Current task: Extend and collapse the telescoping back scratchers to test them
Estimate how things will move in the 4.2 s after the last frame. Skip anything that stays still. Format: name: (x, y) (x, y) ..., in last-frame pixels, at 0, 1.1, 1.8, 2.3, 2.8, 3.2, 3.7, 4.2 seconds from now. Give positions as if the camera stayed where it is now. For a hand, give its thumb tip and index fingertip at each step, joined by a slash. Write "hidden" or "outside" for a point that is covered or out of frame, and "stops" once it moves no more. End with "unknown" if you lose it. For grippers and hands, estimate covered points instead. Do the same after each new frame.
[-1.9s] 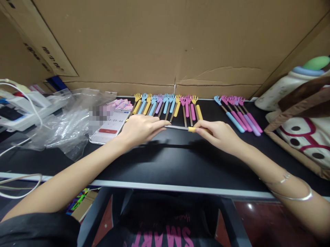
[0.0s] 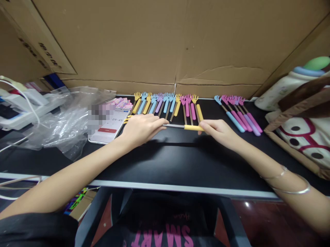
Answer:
yellow telescoping back scratcher: (175, 126) (175, 131) (175, 134) (175, 133) (174, 131) (174, 133) (174, 132) (173, 129)
left hand: (166, 126)/(164, 123) (167, 131)/(167, 126) (167, 135)/(165, 136) (168, 134)/(169, 132) (169, 132)/(168, 128) (170, 132)/(169, 128) (170, 133)/(169, 130) (165, 131)/(166, 129)
right hand: (199, 124)/(201, 135) (194, 133)/(201, 142) (193, 135)/(202, 138) (193, 135)/(201, 138) (192, 134)/(198, 141) (192, 135)/(198, 145) (191, 136)/(197, 144) (194, 136)/(199, 136)

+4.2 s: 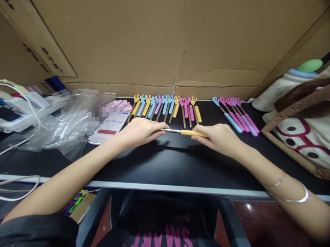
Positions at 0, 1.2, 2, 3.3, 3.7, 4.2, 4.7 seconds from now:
left hand: (164, 132)/(165, 130) (166, 132)/(168, 130) (167, 130)/(167, 128) (166, 130)/(166, 128) (163, 128)/(162, 123) (161, 126)/(158, 124) (163, 128)/(160, 125)
right hand: (192, 136)/(197, 136) (190, 139)/(192, 145) (194, 129)/(193, 130) (192, 130)/(195, 133) (194, 131)/(197, 128) (193, 131)/(196, 130) (194, 131)/(195, 133)

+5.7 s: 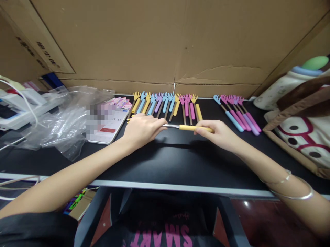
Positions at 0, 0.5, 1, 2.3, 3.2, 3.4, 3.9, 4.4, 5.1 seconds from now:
yellow telescoping back scratcher: (171, 126) (171, 128) (173, 126) (171, 127) (169, 128) (170, 127) (172, 124) (178, 128) (176, 135)
left hand: (166, 127)/(160, 126) (165, 129)/(157, 129) (167, 128)/(166, 126) (164, 128)/(163, 127) (165, 129)/(164, 127) (166, 128)/(164, 126) (157, 124)/(159, 120) (149, 129)/(154, 121) (152, 136)/(154, 132)
right hand: (195, 130)/(196, 136) (193, 131)/(196, 134) (196, 129)/(199, 129) (195, 131)/(196, 130) (193, 133)/(195, 137) (194, 132)/(196, 136) (198, 129)/(201, 128) (203, 133)/(203, 130) (204, 141)/(206, 139)

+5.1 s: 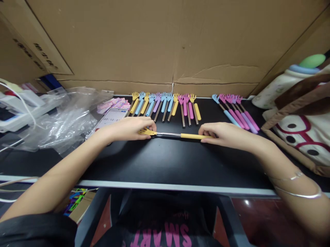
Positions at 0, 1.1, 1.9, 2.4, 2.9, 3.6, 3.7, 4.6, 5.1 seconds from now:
left hand: (150, 136)/(152, 132) (146, 139)/(150, 132) (144, 141)/(146, 133) (143, 139)/(146, 131) stops
right hand: (202, 141)/(204, 138) (203, 142)/(208, 140) (207, 142)/(212, 140) (207, 143)/(214, 141) stops

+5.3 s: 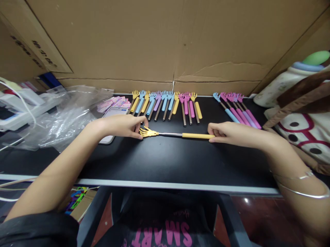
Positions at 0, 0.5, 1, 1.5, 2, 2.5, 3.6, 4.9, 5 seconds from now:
yellow telescoping back scratcher: (176, 135) (176, 135) (177, 135) (176, 135) (175, 136) (174, 135) (179, 124) (183, 105) (183, 106)
left hand: (142, 138)/(145, 129) (142, 137)/(144, 129) (143, 137)/(144, 129) (142, 139)/(144, 130) (157, 139)/(154, 133) (163, 135)/(161, 133) (162, 124)/(160, 121) (108, 100)/(104, 105) (105, 101)/(103, 106)
right hand: (208, 141)/(217, 138) (209, 141)/(217, 138) (209, 141)/(216, 138) (208, 140)/(216, 138) (209, 139)/(214, 138) (208, 139)/(213, 137) (194, 128)/(189, 124) (258, 113)/(257, 110) (263, 116)/(262, 112)

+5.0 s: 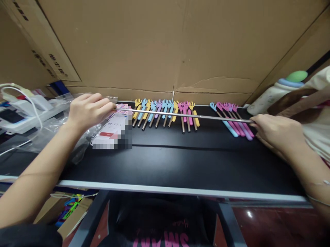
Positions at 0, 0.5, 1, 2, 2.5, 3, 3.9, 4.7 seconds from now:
left hand: (111, 109)/(108, 113) (101, 106)/(99, 109) (102, 106)/(101, 107) (87, 104)/(82, 92) (75, 92)/(63, 88) (80, 100)/(69, 91) (127, 116)/(119, 99) (141, 122)/(134, 106)
right hand: (254, 125)/(253, 122) (263, 126)/(261, 123) (264, 124)/(264, 123) (269, 128)/(274, 120) unknown

